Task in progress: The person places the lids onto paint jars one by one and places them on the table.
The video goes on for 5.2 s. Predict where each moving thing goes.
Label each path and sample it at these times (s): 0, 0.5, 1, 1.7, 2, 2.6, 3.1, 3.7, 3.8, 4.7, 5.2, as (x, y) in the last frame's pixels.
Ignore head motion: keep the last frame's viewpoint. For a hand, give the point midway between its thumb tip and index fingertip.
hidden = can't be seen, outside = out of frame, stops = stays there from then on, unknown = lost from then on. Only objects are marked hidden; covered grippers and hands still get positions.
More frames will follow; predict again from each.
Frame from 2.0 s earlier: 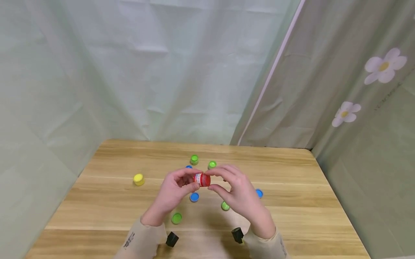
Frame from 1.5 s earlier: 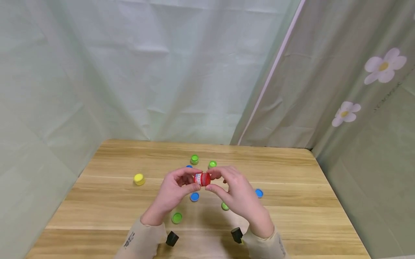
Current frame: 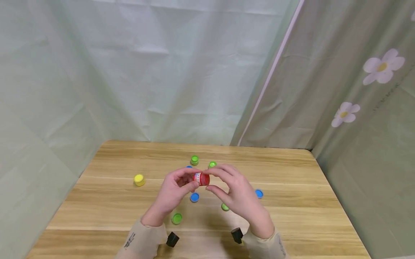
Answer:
red paint jar: (198, 178) (198, 179) (198, 180) (198, 181) (198, 182) (199, 182) (199, 183) (198, 180) (197, 180) (164, 167) (155, 175)
red jar lid: (206, 179) (206, 180) (205, 180) (207, 181) (207, 181) (207, 181) (207, 181) (206, 179) (205, 179) (163, 165) (155, 172)
left hand: (193, 179) (194, 180) (193, 181) (194, 182) (195, 184) (196, 185) (196, 185) (195, 181) (195, 181) (161, 166) (148, 174)
right hand: (198, 181) (199, 182) (198, 182) (198, 185) (198, 186) (199, 186) (199, 185) (197, 182) (197, 182) (204, 176) (204, 178)

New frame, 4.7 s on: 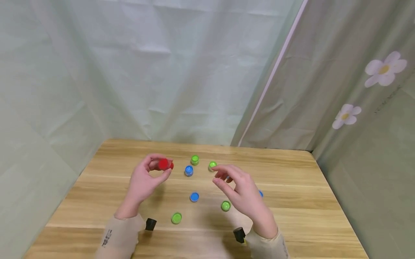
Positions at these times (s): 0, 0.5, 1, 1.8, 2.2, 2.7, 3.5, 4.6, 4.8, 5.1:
red paint jar: (164, 166) (155, 174) (152, 178) stops
red jar lid: (163, 164) (155, 171) (151, 175) stops
blue paint jar: (189, 171) (189, 171) (189, 171) (189, 171) (189, 171) (189, 171) (188, 170) (182, 168) (178, 168) (176, 166)
left hand: (161, 166) (148, 173) (146, 178) (144, 177) (147, 171) (168, 169) (181, 172) (176, 170) (173, 170) (171, 166)
right hand: (205, 175) (204, 178) (204, 179) (203, 180) (207, 179) (233, 172) (258, 173) (253, 176) stops

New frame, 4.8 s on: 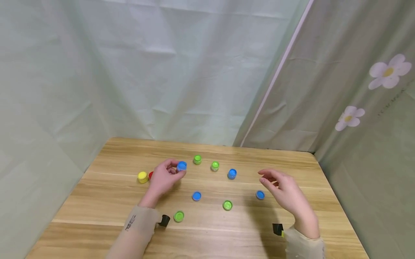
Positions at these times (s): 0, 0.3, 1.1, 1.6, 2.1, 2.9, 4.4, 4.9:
blue paint jar: (182, 167) (180, 165) (184, 166) (188, 169) (193, 171) (198, 173) (200, 175) (200, 176)
blue jar lid: (260, 195) (260, 195) (260, 195) (261, 195) (247, 175) (223, 164) (209, 176) (209, 178)
left hand: (176, 169) (174, 165) (176, 167) (180, 169) (185, 172) (190, 174) (194, 176) (195, 177)
right hand: (253, 177) (253, 179) (252, 192) (250, 196) (236, 171) (210, 162) (197, 178) (198, 182)

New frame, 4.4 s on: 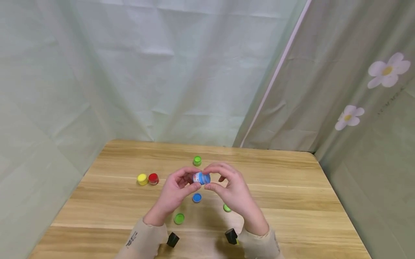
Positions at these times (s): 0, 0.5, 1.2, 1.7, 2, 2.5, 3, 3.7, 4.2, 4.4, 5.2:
right hand: (196, 180) (196, 184) (198, 182) (203, 180) (203, 174) (200, 180) (200, 180) (202, 176) (199, 181) stops

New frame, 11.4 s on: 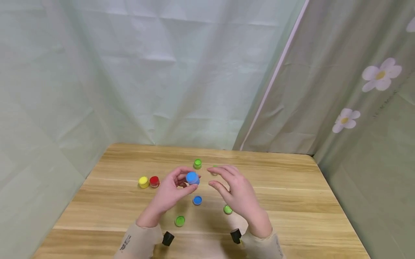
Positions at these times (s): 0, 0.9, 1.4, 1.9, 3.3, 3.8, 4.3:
blue paint jar: (193, 181) (166, 183) (164, 185) (165, 185) (165, 185) (165, 185) hidden
blue jar lid: (192, 177) (166, 180) (163, 182) (164, 182) (164, 182) (164, 182) hidden
left hand: (189, 180) (160, 182) (157, 183) (156, 180) (164, 180) (172, 180) (177, 183)
right hand: (202, 177) (239, 186) (238, 190) (238, 192) (234, 180) (235, 182) (229, 181)

